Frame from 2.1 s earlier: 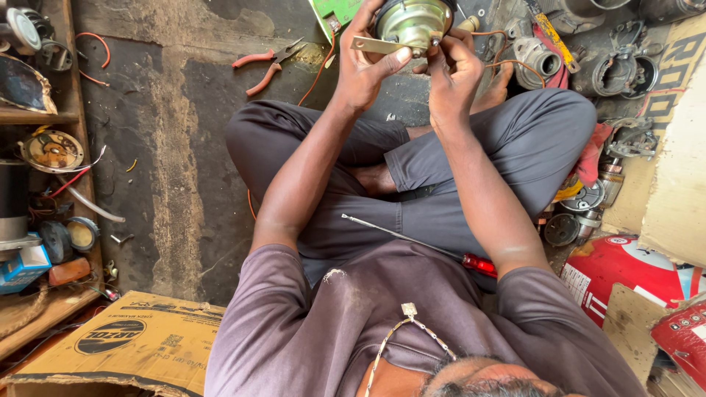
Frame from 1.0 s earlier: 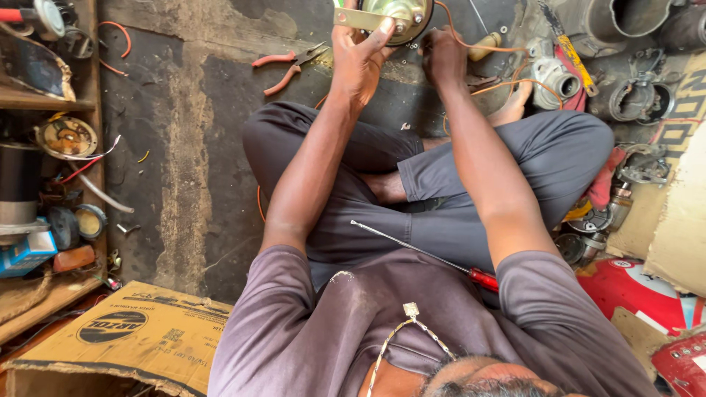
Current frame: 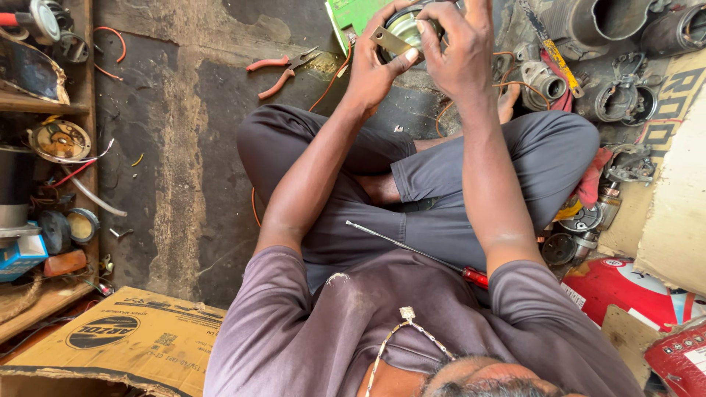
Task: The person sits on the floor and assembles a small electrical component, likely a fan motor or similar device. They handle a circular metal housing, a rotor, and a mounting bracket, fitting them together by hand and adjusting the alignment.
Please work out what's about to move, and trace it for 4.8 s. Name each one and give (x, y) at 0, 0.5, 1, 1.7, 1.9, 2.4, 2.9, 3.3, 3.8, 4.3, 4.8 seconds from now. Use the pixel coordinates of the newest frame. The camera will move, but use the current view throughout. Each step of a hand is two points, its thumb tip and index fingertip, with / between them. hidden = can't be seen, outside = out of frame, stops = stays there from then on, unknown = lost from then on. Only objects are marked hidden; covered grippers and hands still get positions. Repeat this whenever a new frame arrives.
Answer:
round metal horn housing with mounting bracket: (409, 31) (414, 36) (413, 48) (385, 29) (384, 27) (393, 27) (400, 24) (405, 39) (407, 37) stops
left hand: (420, 58)/(409, 8) (424, 62)/(413, 11) (421, 54)/(412, 12) (381, 27)/(380, 13) (378, 24)/(377, 12) (394, 33)/outside (407, 44)/outside (428, 62)/(408, 9) stops
right hand: (425, 23)/(430, 17) (428, 24)/(431, 15) (448, 32)/(425, 13) (438, 38)/(429, 32) (414, 55)/(413, 44) (410, 43)/(408, 42) outside (418, 21)/(424, 16) (421, 22)/(427, 24) (424, 23)/(429, 22) (427, 22)/(432, 21)

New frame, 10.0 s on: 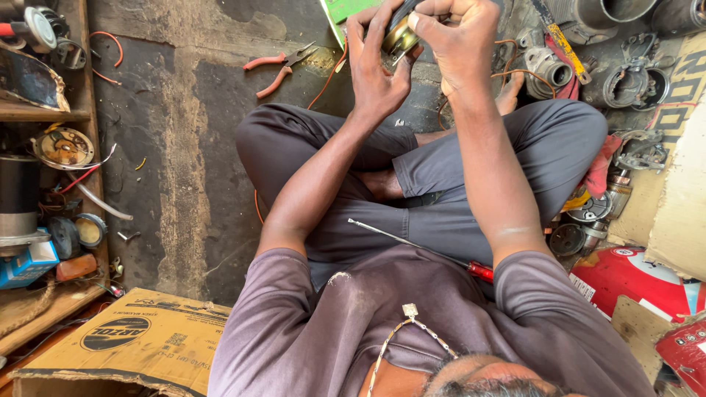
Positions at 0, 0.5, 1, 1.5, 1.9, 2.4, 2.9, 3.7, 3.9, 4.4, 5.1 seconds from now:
round metal horn housing with mounting bracket: (402, 30) (399, 28) (398, 26) (398, 27) (401, 27) (405, 25) (403, 25) (402, 25) (403, 24) (408, 25) (386, 19)
left hand: (411, 51)/(395, 1) (401, 49)/outside (400, 48)/(386, 0) (396, 52)/(387, 0) (402, 51)/outside (421, 47)/outside (421, 49)/outside (417, 48)/(395, 1) (417, 50)/(397, 2) (401, 37)/outside (374, 17)/(370, 3)
right hand: (414, 17)/(417, 11) (413, 15)/(414, 7) (411, 10)/(414, 13) (413, 12)/(417, 6) (419, 6)/(420, 7) (440, 12)/outside (445, 12)/outside (447, 16)/outside (443, 18)/(416, 0) outside/(464, 20) (423, 32)/(421, 33)

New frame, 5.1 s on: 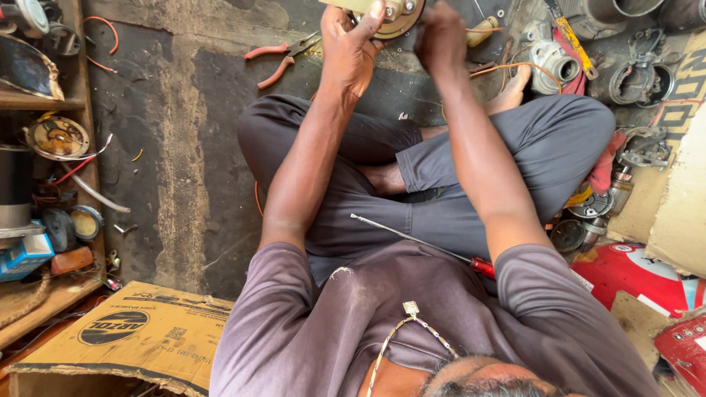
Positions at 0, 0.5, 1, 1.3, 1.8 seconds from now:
round metal horn housing with mounting bracket: (388, 10) (382, 12) (380, 12) (373, 12) (366, 11)
left hand: (376, 7)/outside (371, 4)/outside (367, 5)/outside (359, 4)/outside (353, 2)/outside
right hand: (424, 24)/(422, 24) (409, 31)/(410, 28) (409, 32)/(411, 29) (398, 27)/(399, 24) (387, 14)/(390, 21)

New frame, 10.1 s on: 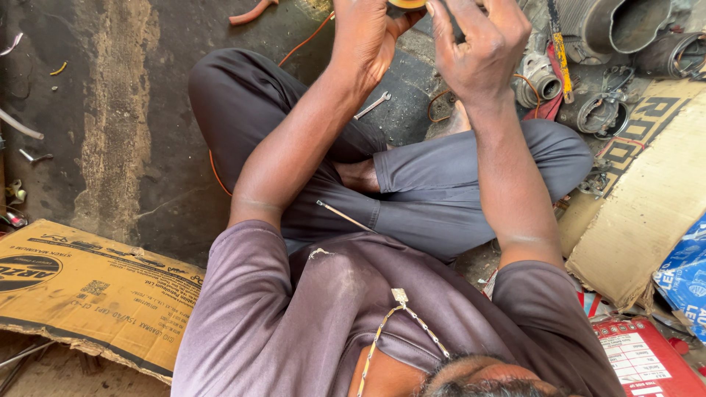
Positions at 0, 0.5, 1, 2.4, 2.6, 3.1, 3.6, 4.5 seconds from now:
round metal horn housing with mounting bracket: (407, 3) outside outside outside outside outside stops
right hand: (438, 9)/outside (440, 2)/outside (433, 0)/outside outside outside outside outside outside

